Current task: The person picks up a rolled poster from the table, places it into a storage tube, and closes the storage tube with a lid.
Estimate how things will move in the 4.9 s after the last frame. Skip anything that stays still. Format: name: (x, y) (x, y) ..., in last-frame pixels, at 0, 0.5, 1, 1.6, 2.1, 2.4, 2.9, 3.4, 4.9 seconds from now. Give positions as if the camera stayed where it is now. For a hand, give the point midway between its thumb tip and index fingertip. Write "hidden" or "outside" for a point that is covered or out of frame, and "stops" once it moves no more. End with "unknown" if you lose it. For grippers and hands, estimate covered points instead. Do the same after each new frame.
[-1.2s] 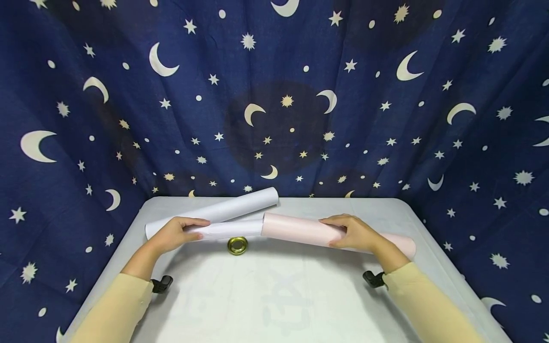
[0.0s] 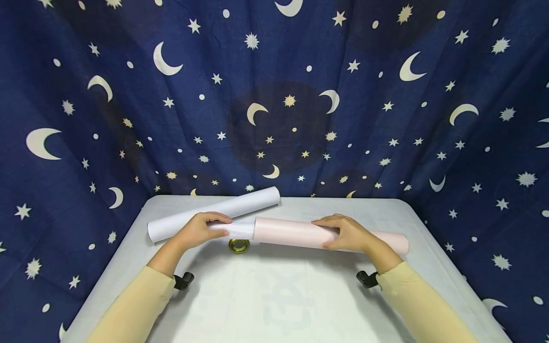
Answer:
left hand: (238, 229) (247, 230) (243, 226) (228, 225) (230, 227) (231, 228) (235, 230) (240, 229) (260, 233)

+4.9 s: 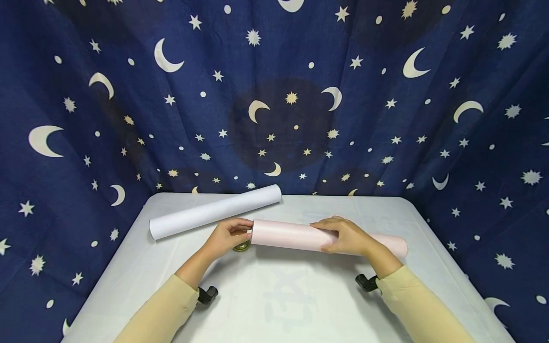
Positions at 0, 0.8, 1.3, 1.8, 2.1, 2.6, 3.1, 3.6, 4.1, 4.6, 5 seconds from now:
pink storage tube: (323, 239) (328, 239) stops
round gold lid: (241, 246) (241, 246) (241, 246) (241, 246) (241, 241) (241, 240) (241, 240) (238, 238) (237, 235) (243, 234) (249, 230)
left hand: (261, 231) (250, 231) (250, 232) (250, 236) (251, 238) (252, 242) (253, 243) (252, 241) (250, 237) (254, 236) (260, 231)
right hand: (324, 239) (329, 238) (333, 238) stops

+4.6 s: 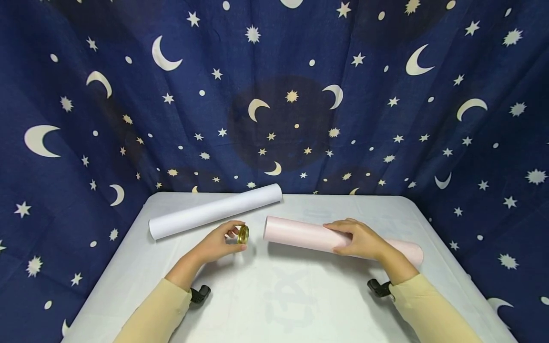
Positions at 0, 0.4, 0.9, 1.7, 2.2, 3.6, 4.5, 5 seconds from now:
round gold lid: (243, 234) (249, 231) (255, 230) (257, 230) stops
left hand: (254, 236) (260, 231) (265, 230) (268, 231) (268, 233) stops

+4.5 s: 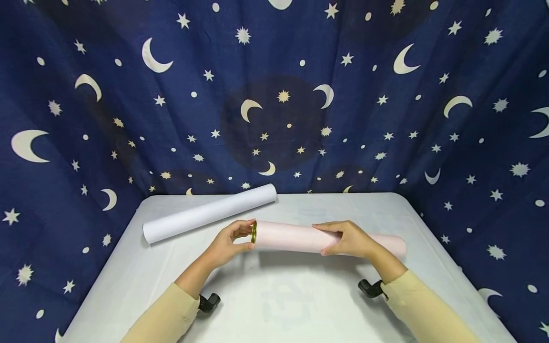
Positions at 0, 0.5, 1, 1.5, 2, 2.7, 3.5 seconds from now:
pink storage tube: (324, 240) (324, 241) (327, 240) (335, 234) (337, 227) (341, 218) (345, 213)
round gold lid: (254, 232) (254, 234) (256, 236) (264, 230) (270, 226) (278, 212) hidden
left hand: (264, 235) (263, 235) (262, 236) (248, 233) (235, 233) (218, 237) (214, 238)
right hand: (327, 241) (327, 241) (328, 241) (335, 235) (337, 228) (340, 216) (345, 211)

